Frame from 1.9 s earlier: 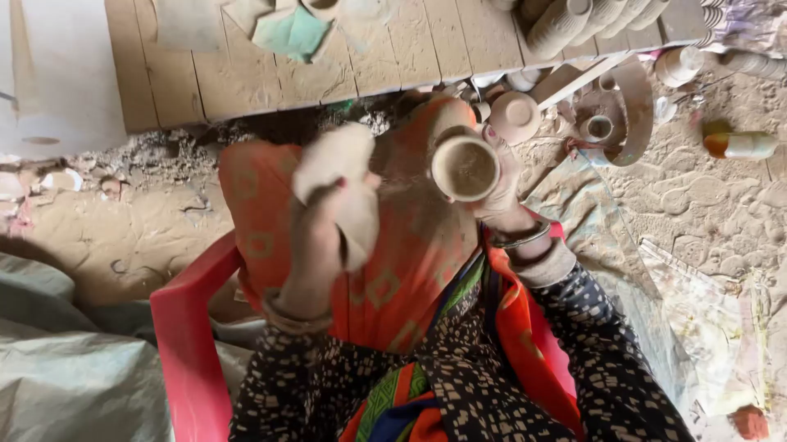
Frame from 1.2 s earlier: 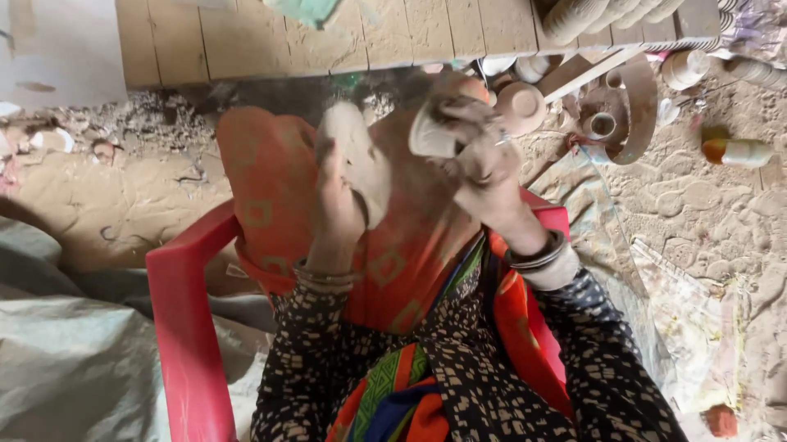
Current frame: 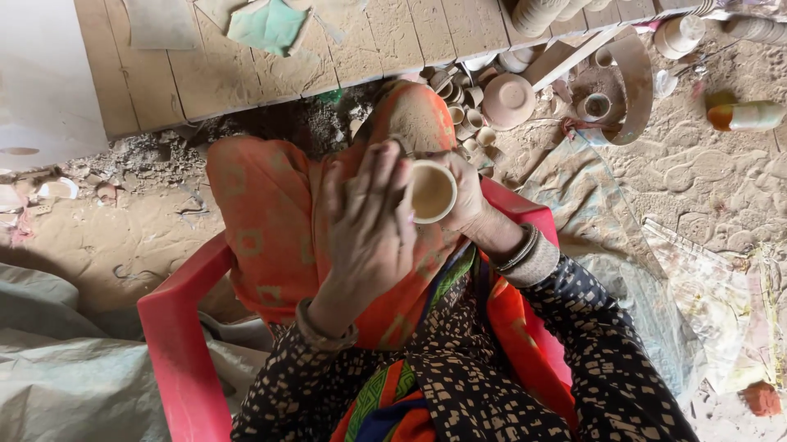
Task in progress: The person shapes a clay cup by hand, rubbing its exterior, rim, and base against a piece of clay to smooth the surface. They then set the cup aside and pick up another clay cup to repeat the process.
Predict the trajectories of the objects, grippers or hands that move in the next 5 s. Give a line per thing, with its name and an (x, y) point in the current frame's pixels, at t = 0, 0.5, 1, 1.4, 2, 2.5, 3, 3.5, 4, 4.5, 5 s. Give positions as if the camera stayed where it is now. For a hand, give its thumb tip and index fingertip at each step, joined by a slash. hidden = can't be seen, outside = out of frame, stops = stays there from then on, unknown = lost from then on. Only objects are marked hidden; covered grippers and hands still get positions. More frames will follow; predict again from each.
small ribbed clay cup: (429, 192) (440, 179) (424, 185) (411, 187) (439, 172) (450, 171) (429, 182) (425, 179) (413, 192) (432, 198) (428, 189)
flat clay-coloured sanding piece: (384, 196) (399, 205) (363, 183) (375, 186) (393, 205) (375, 173) (376, 198) (414, 197) (398, 237) (420, 226) (408, 237)
left hand: (404, 205)/(398, 157) (456, 214)/(457, 174) (368, 193)/(366, 146) (385, 194)/(379, 149) (440, 214)/(439, 182) (400, 190)/(395, 162) (432, 219)/(432, 189) (429, 212)/(426, 193) (420, 217)/(420, 205) (421, 235)/(421, 220) (381, 224)/(388, 196)
right hand: (438, 161)/(416, 176) (416, 175)/(409, 160) (436, 148)/(404, 166) (434, 150)/(402, 165) (459, 143)/(429, 145) (478, 138)/(437, 142) (427, 172)/(411, 164) (433, 153)/(407, 168) (413, 171)/(396, 170) (417, 179)/(400, 184) (433, 161)/(416, 166)

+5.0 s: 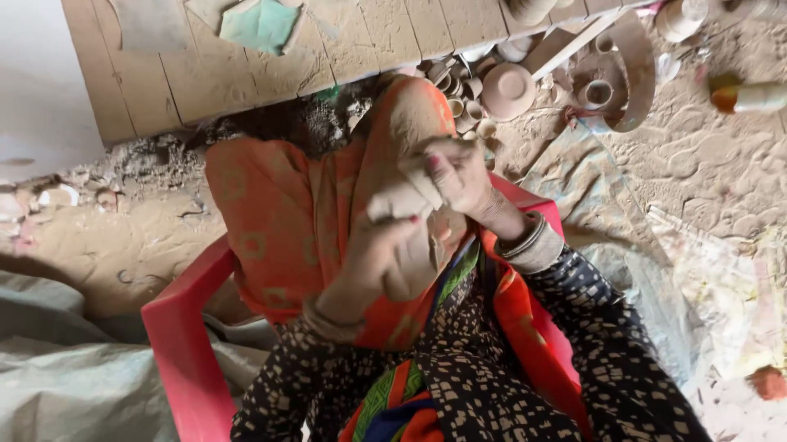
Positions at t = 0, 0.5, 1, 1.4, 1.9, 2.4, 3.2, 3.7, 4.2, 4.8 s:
small ribbed clay cup: (424, 182) (411, 152) (442, 192) (428, 184) (393, 184) (389, 198) (393, 184) (400, 193) (404, 178) (380, 198)
flat clay-coloured sanding piece: (406, 231) (353, 188) (347, 201) (353, 201) (368, 207) (366, 208) (366, 185) (374, 192) (381, 194) (353, 202)
left hand: (378, 218)/(384, 190) (315, 172)/(335, 146) (310, 189)/(331, 163) (324, 198)/(338, 173) (347, 204)/(373, 194) (342, 206)/(361, 182) (362, 215)/(369, 204) (394, 214)/(378, 171) (403, 206)/(394, 175) (345, 188)/(365, 161)
right hand: (428, 153)/(413, 159) (394, 192)/(397, 164) (452, 145)/(401, 157) (450, 135)/(399, 155) (432, 191)/(389, 148) (389, 239)/(383, 203) (407, 208)/(398, 192) (406, 213)/(390, 186) (411, 202)/(397, 181) (401, 220)/(388, 203)

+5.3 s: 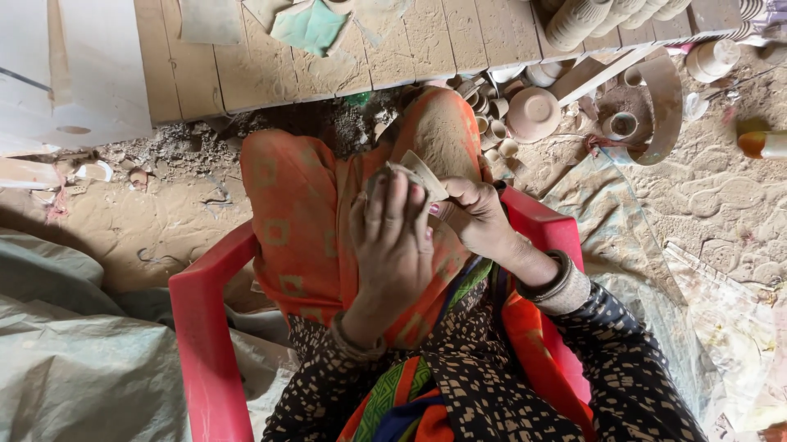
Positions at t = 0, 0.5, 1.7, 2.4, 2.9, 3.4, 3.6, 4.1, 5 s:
small ribbed clay cup: (424, 180) (419, 184) (425, 182) (408, 190) (420, 180) (418, 187) (430, 178) (412, 195) (424, 181)
flat clay-coloured sanding piece: (403, 194) (395, 192) (396, 182) (385, 210) (387, 204) (387, 189) (399, 192) (384, 198) (362, 182)
left hand: (418, 219)/(410, 181) (411, 197)/(407, 169) (414, 205)/(404, 171) (370, 193)/(384, 200) (429, 226)/(420, 185) (410, 194)/(403, 156) (424, 212)/(417, 180) (368, 198)/(385, 173) (362, 204)/(363, 174)
right hand: (431, 209)/(421, 198) (428, 209)/(420, 197) (430, 209)/(417, 195) (424, 219)/(417, 205) (427, 212)/(417, 201) (426, 215)/(415, 198) (431, 210)/(426, 195) (424, 224)/(417, 211) (440, 207)/(435, 189)

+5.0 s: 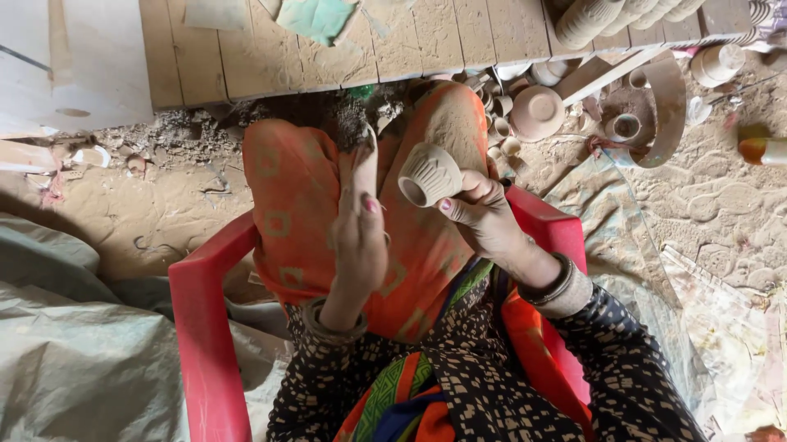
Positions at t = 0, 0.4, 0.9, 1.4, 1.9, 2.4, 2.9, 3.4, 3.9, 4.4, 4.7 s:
small ribbed clay cup: (429, 174) (437, 183) (439, 176) (432, 174) (435, 177) (428, 181) (419, 189) (421, 187) (429, 183) (434, 177) (438, 184)
flat clay-coloured sanding piece: (368, 174) (397, 180) (406, 179) (398, 184) (403, 187) (399, 182) (371, 190) (386, 199) (378, 187) (402, 188) (408, 192)
left hand: (366, 196)/(368, 166) (422, 203)/(413, 167) (423, 199)/(417, 165) (432, 203)/(427, 179) (431, 199)/(421, 176) (428, 191)/(417, 173) (369, 184)/(384, 160) (374, 205)/(389, 206) (381, 207)/(389, 184) (437, 204)/(425, 181) (433, 198)/(425, 178)
right hand: (445, 201)/(440, 183) (440, 200)/(431, 194) (439, 197)/(434, 195) (440, 202)/(432, 193) (438, 203)/(435, 197) (432, 204)/(425, 189) (436, 215)/(427, 200) (433, 218)/(426, 202) (442, 209)/(435, 188) (441, 204)/(431, 193) (445, 203)/(437, 191)

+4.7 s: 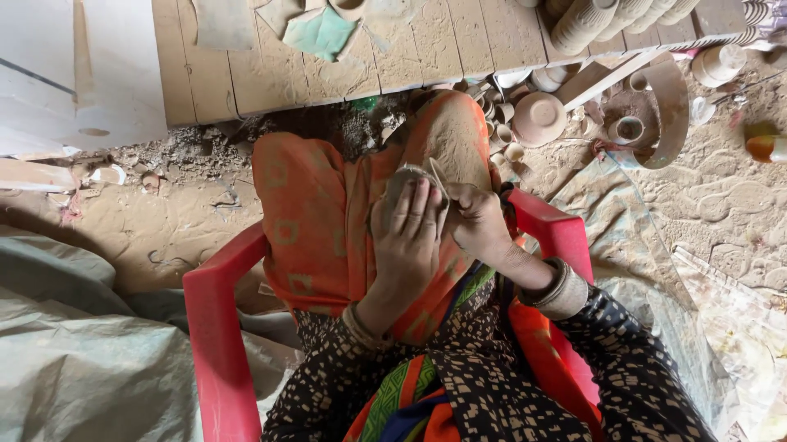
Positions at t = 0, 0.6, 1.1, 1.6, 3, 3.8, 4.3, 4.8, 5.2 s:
small ribbed clay cup: (438, 188) (423, 192) (425, 192) (436, 199) (418, 202) (422, 202) (431, 199) (427, 196) (422, 189)
flat clay-coloured sanding piece: (407, 196) (390, 201) (392, 193) (397, 195) (390, 201) (391, 193) (400, 185) (401, 177) (387, 199)
left hand: (432, 202)/(424, 182) (382, 203)/(395, 182) (387, 214)/(394, 183) (431, 219)/(423, 188) (379, 207)/(393, 204) (388, 212)/(394, 182) (417, 211)/(415, 182) (410, 194)/(408, 163) (369, 180)/(395, 161)
right hand: (445, 207)/(437, 195) (433, 221)/(425, 205) (437, 221)/(431, 203) (436, 224)/(430, 221) (431, 227)/(424, 212) (437, 225)/(429, 214) (438, 223)/(425, 213) (440, 217)/(424, 208) (440, 214)/(435, 201)

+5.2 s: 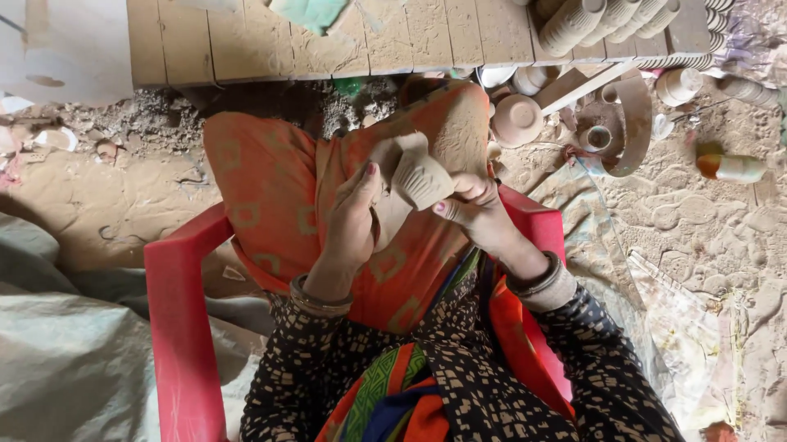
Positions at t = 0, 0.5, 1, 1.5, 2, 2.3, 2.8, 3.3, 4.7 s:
small ribbed clay cup: (422, 179) (434, 161) (438, 166) (438, 174) (418, 185) (424, 177) (438, 170) (428, 174) (423, 181)
flat clay-coloured sanding piece: (387, 187) (386, 160) (398, 168) (407, 177) (397, 166) (374, 161) (392, 171) (400, 159) (385, 183)
left hand: (371, 165)/(398, 148) (370, 180)/(387, 165) (430, 201)/(424, 169) (432, 192)/(420, 169) (384, 186)/(396, 162) (366, 192)/(371, 166) (407, 206)/(407, 168) (419, 183)/(418, 157) (395, 184)/(393, 156)
right hand: (438, 207)/(434, 193) (456, 180)/(446, 159) (439, 196)/(436, 184) (438, 197)/(431, 183) (426, 217)/(419, 194) (441, 208)/(436, 188) (454, 191)/(441, 168) (434, 197)/(427, 188) (449, 194)/(439, 189)

